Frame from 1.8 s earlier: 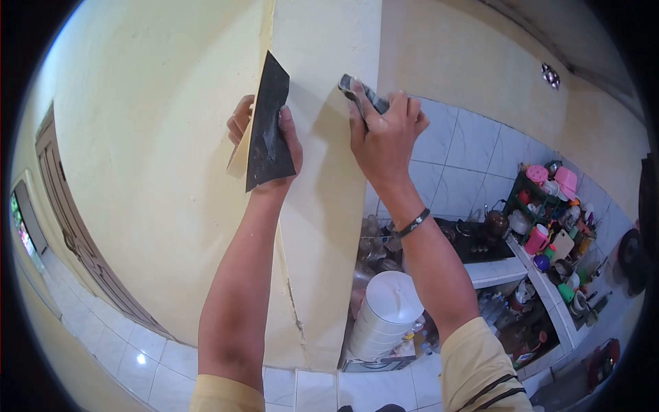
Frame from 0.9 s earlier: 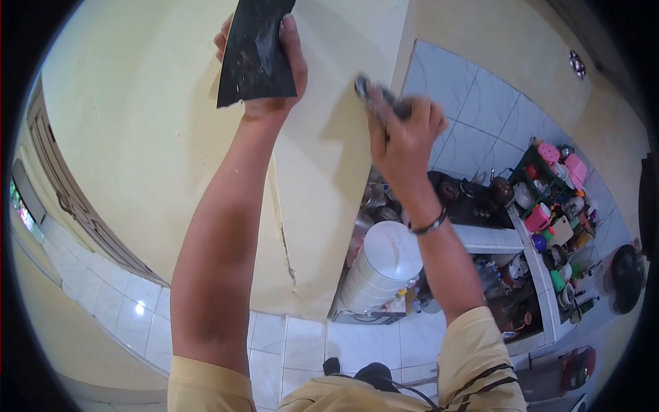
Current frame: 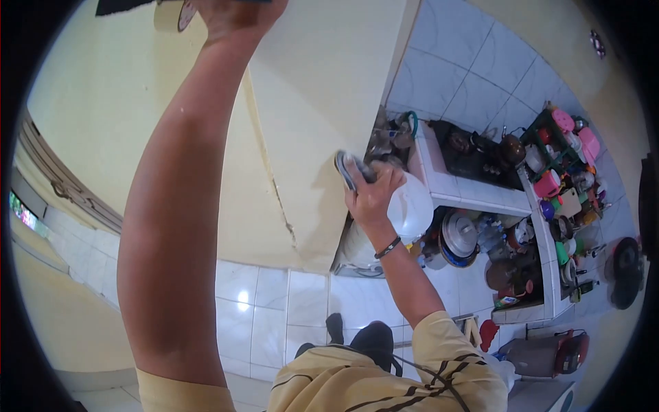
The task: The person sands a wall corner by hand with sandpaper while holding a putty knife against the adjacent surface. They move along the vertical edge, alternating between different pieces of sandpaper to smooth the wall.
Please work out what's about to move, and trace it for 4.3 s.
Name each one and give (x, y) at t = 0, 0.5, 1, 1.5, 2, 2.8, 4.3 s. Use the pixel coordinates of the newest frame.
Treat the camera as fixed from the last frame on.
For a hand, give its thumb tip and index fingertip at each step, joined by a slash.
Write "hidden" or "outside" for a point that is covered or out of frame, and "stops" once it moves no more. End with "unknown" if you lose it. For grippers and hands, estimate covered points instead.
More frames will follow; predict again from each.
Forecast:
large black sandpaper sheet: (124, 5) (121, 4) (118, 3) (115, 2) outside outside (200, 281)
small folded dusty sandpaper: (353, 171) (350, 183) (348, 194) (348, 194) (344, 213) (436, 35) (443, 327)
roll of masking tape: (175, 14) (173, 18) (171, 23) (173, 14) (177, 30) (186, 10) (216, 311)

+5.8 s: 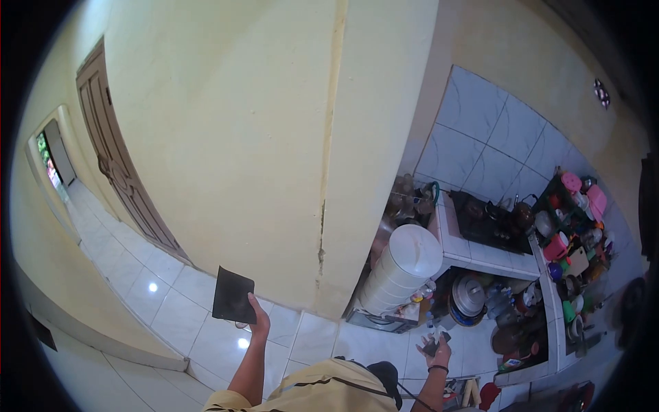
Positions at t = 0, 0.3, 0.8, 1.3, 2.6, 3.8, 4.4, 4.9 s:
large black sandpaper sheet: (234, 297) (229, 297) (218, 287) (216, 89) (276, 36) stops
small folded dusty sandpaper: (436, 343) (456, 296) (447, 226) (446, 215) (393, 32) (375, 65) (388, 48) (379, 102)
roll of masking tape: (241, 323) (238, 324) (232, 315) (229, 136) (272, 77) stops
left hand: (249, 295)/(244, 290) (244, 293)/(236, 289) (235, 281)/(223, 274) (248, 89)/(242, 87) (298, 31)/(283, 33) (303, 32)/(288, 37) (303, 32)/(287, 35) (302, 31)/(281, 35)
right hand: (442, 335)/(437, 332) (463, 290)/(456, 286) (455, 220)/(442, 208) (448, 207)/(442, 201) (386, 51)/(375, 29) (377, 83)/(364, 66) (381, 82)/(363, 67) (375, 118)/(363, 94)

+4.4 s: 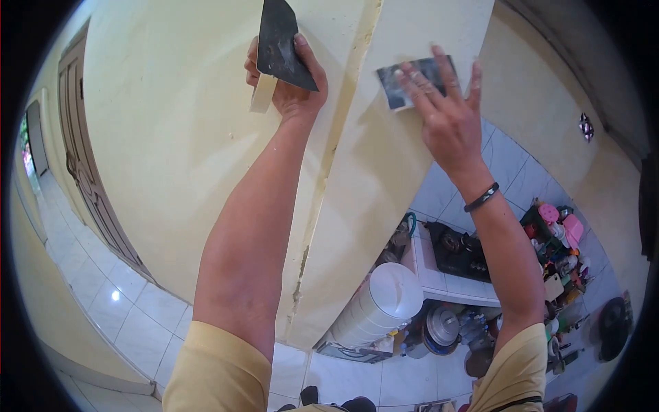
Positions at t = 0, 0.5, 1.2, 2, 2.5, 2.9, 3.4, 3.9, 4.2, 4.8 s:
large black sandpaper sheet: (282, 47) (278, 46) (277, 46) (276, 45) (274, 45) (270, 44) (268, 45) (265, 43) (263, 42) (270, 45)
small folded dusty sandpaper: (417, 82) (392, 145) (383, 146) (380, 144) (379, 145) (375, 143) (374, 144) (376, 142) (375, 142) (380, 147)
right hand: (401, 123)/(382, 101) (384, 164)/(375, 133) (383, 166)/(371, 119) (383, 158)/(376, 118) stops

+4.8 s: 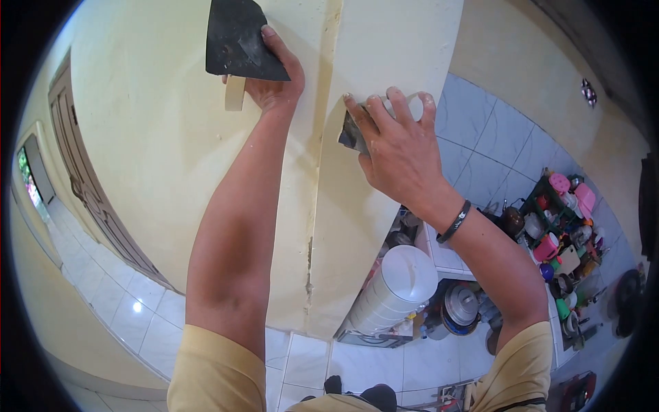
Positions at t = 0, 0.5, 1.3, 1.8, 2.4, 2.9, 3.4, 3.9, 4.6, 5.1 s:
large black sandpaper sheet: (242, 42) (247, 43) (253, 44) (259, 47) (257, 47) (258, 48) (258, 49) (253, 48) (246, 40) (244, 41)
small folded dusty sandpaper: (367, 128) (369, 127) (393, 133) (390, 135) (382, 154) (390, 144) (388, 143) (393, 154) (383, 91) (381, 82)
right hand: (372, 138)/(355, 99) (374, 144)/(356, 104) (371, 118)/(370, 123) (369, 118)/(366, 121) (363, 140)/(356, 130) (373, 128)/(359, 97) (376, 126)/(360, 93) (372, 144)/(363, 123) (371, 108)/(354, 86) (367, 111)/(352, 91)

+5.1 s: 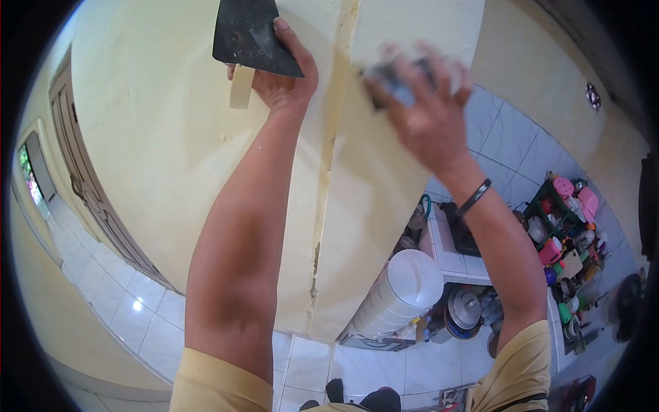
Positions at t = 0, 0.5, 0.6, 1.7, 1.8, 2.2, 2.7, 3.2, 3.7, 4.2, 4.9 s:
large black sandpaper sheet: (251, 35) (249, 35) (249, 36) (241, 41) (241, 42) (236, 43) (233, 42) (232, 42) (233, 41) (237, 40) (231, 41)
small folded dusty sandpaper: (398, 82) (391, 94) (422, 57) (425, 88) (425, 85) outside outside (422, 100) (447, 49) (466, 4) (431, 93)
roll of masking tape: (241, 88) (241, 93) (241, 96) (237, 102) stops
left hand: (285, 24)/(272, 25) (287, 25)/(269, 27) (284, 25)/(270, 29) (276, 25)/(256, 29) (276, 25)/(257, 29) (272, 27)/(258, 31) (272, 26)/(254, 29) (276, 25)/(254, 31) stops
right hand: (383, 113)/(368, 91) (387, 121)/(367, 104) (407, 92)/(390, 68) (423, 123)/(401, 91) (430, 111)/(405, 85) outside (457, 15)/outside (436, 108)/(420, 92) outside (479, 31)/(460, 7) (453, 103)/(432, 89)

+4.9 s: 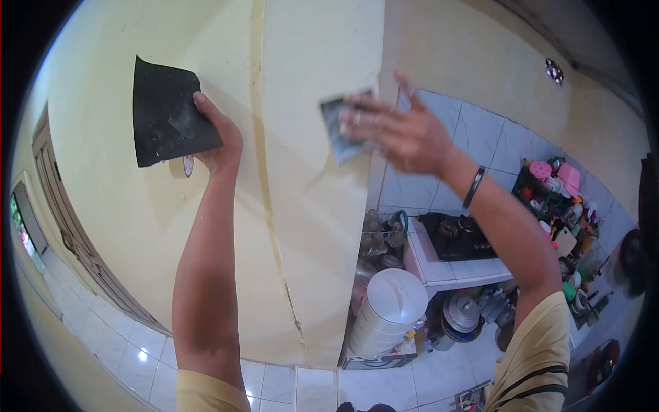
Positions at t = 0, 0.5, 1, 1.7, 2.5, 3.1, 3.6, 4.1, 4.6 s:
small folded dusty sandpaper: (348, 126) outside hidden hidden (357, 42) (355, 14) (341, 19) (327, 24) (314, 29)
right hand: (374, 129)/(345, 123) (374, 16)/outside outside outside (353, 63)/(353, 34) (356, 36)/(354, 10) outside outside (335, 46)/(321, 29)

